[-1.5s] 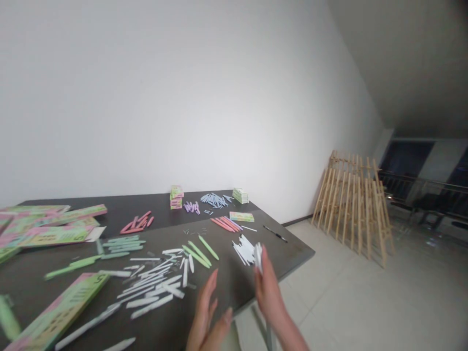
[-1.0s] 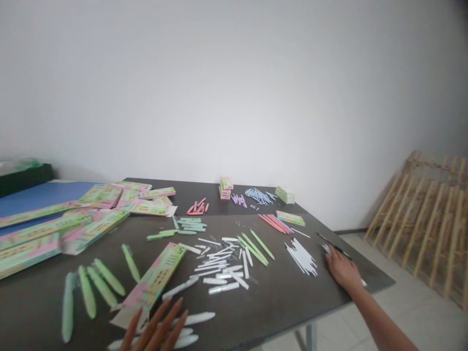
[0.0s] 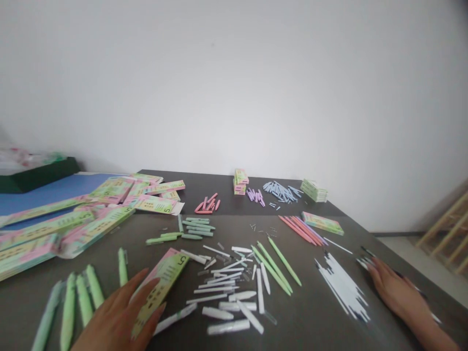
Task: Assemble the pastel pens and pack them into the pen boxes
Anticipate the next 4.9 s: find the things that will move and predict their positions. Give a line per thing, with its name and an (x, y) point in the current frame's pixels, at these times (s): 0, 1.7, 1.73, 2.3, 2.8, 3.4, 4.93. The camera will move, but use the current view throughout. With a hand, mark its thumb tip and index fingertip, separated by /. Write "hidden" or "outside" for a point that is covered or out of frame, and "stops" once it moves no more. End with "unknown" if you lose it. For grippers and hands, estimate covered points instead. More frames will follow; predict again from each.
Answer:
bunch of white pen refills: (388, 282) (396, 287) stops
right hand: (368, 269)/(369, 260) (246, 318)/(243, 329) (244, 319)/(242, 329) (237, 298)/(233, 291) (223, 261)/(220, 266) (223, 259)/(218, 265) (277, 329)/(273, 315)

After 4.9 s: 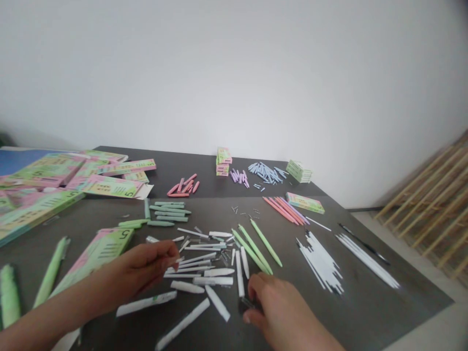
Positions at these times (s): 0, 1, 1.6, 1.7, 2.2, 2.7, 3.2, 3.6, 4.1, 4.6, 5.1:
small white pen plunger: (176, 261) (181, 250) (178, 250) (172, 248) (166, 252) (163, 254) (164, 257) (166, 255) (174, 252) (176, 251) (177, 249)
short white pen part: hidden hidden hidden hidden hidden hidden hidden (179, 248) (183, 236) (183, 232) (185, 231)
left hand: (180, 259)/(167, 274) (182, 252)/(179, 263) (184, 250)/(174, 264) (179, 243)/(171, 256) (167, 253)/(161, 266) (158, 260)/(156, 267) (155, 260)/(157, 270) (163, 258)/(160, 266) (185, 260)/(173, 267) (188, 258)/(176, 267) (187, 258)/(177, 264)
right hand: (253, 319)/(250, 304) (239, 254)/(232, 262) (227, 244)/(217, 248) (232, 240)/(222, 241) (207, 249)/(202, 253) (182, 262)/(178, 267) (184, 256)/(181, 256) (184, 250)/(182, 252) (182, 238)/(187, 238) stops

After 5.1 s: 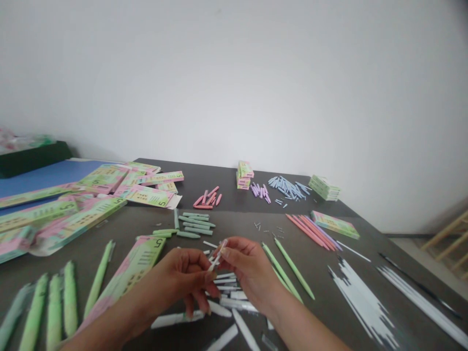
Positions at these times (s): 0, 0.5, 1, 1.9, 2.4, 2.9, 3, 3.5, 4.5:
small white pen plunger: (214, 264) (213, 262) (215, 266) (210, 260) (195, 256) (188, 265) (189, 266) (188, 261) (212, 264)
short white pen part: (222, 247) (219, 251) (220, 253) (221, 257) (220, 261) hidden hidden hidden hidden
left hand: (223, 275)/(211, 279) (225, 270)/(215, 277) (227, 271)/(214, 280) (215, 263)/(211, 272) (194, 257)/(189, 265) (183, 266)/(181, 269) (182, 265)/(182, 269) (180, 264)/(182, 272) (215, 271)/(210, 280)
right hand: (220, 252)/(219, 253) (215, 259)/(216, 260) (224, 256)/(215, 259) (224, 254)/(219, 262) (225, 264)/(220, 268) (219, 267)/(214, 269) (212, 269)/(207, 270) (198, 276)/(198, 277) (225, 264)/(220, 255)

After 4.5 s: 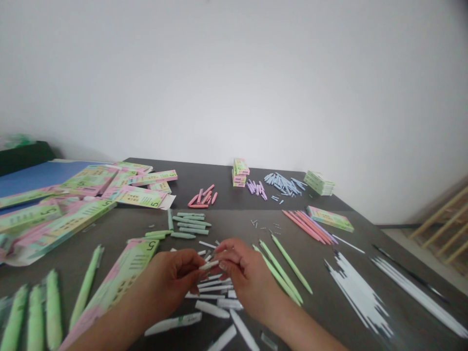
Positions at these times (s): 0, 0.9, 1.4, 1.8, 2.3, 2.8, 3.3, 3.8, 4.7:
small white pen plunger: (208, 265) (214, 270) (216, 267) (208, 278) (199, 293) (198, 282) (206, 309) (222, 308) (231, 303)
clear plastic pen cap: (219, 261) hidden hidden (232, 253) (283, 339) (276, 337) (269, 334) (253, 311) (247, 303)
left hand: (211, 272)/(206, 282) (214, 277)/(208, 287) (212, 278)/(215, 275) unknown
right hand: (221, 264)/(216, 256) (219, 264)/(223, 282) (221, 264)/(235, 283) (235, 252)/(237, 268) (289, 344)/outside (280, 350)/(268, 350) outside/(275, 349) (258, 313)/(254, 318) (257, 309)/(256, 316)

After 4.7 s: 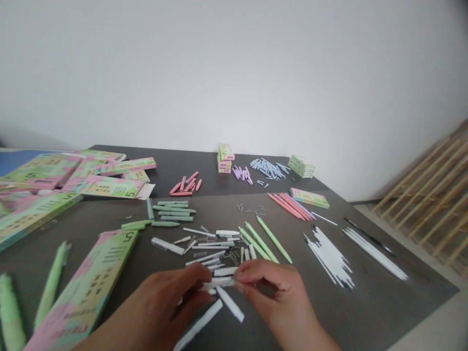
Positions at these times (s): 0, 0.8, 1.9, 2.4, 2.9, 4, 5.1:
small white pen plunger: (214, 283) (218, 282) hidden (181, 243) (174, 243) (153, 230) (176, 245)
clear plastic pen cap: (228, 281) (229, 281) (250, 287) hidden hidden hidden hidden
right hand: (239, 284)/(237, 290) (237, 283)/(237, 286) (257, 289)/(254, 291) (254, 244)/(244, 250) (248, 249)/(248, 257) (253, 323)/(256, 328) (253, 304)/(241, 299)

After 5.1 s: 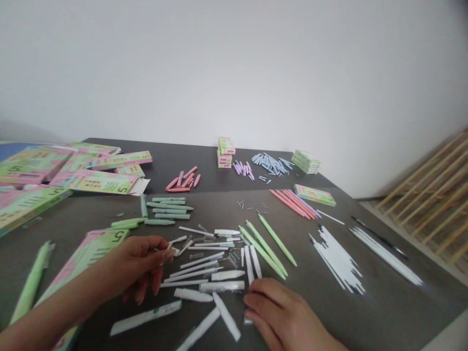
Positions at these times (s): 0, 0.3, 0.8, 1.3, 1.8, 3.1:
small white pen plunger: (168, 248) (174, 252) (177, 259) (177, 258) (175, 241) (150, 231)
thin white pen part: (243, 257) (243, 257) (239, 261) (234, 245) (184, 242) hidden
left hand: (182, 252)/(170, 262) (185, 259)/(172, 268) (189, 270)/(179, 274) (188, 266)/(186, 268) (190, 255)/(184, 261) (162, 228)/(155, 240)
right hand: (254, 314)/(241, 308) (251, 254)/(241, 253) (243, 257)/(239, 264) (243, 248)/(234, 249) (176, 249)/(179, 249) (192, 245)/(189, 248)

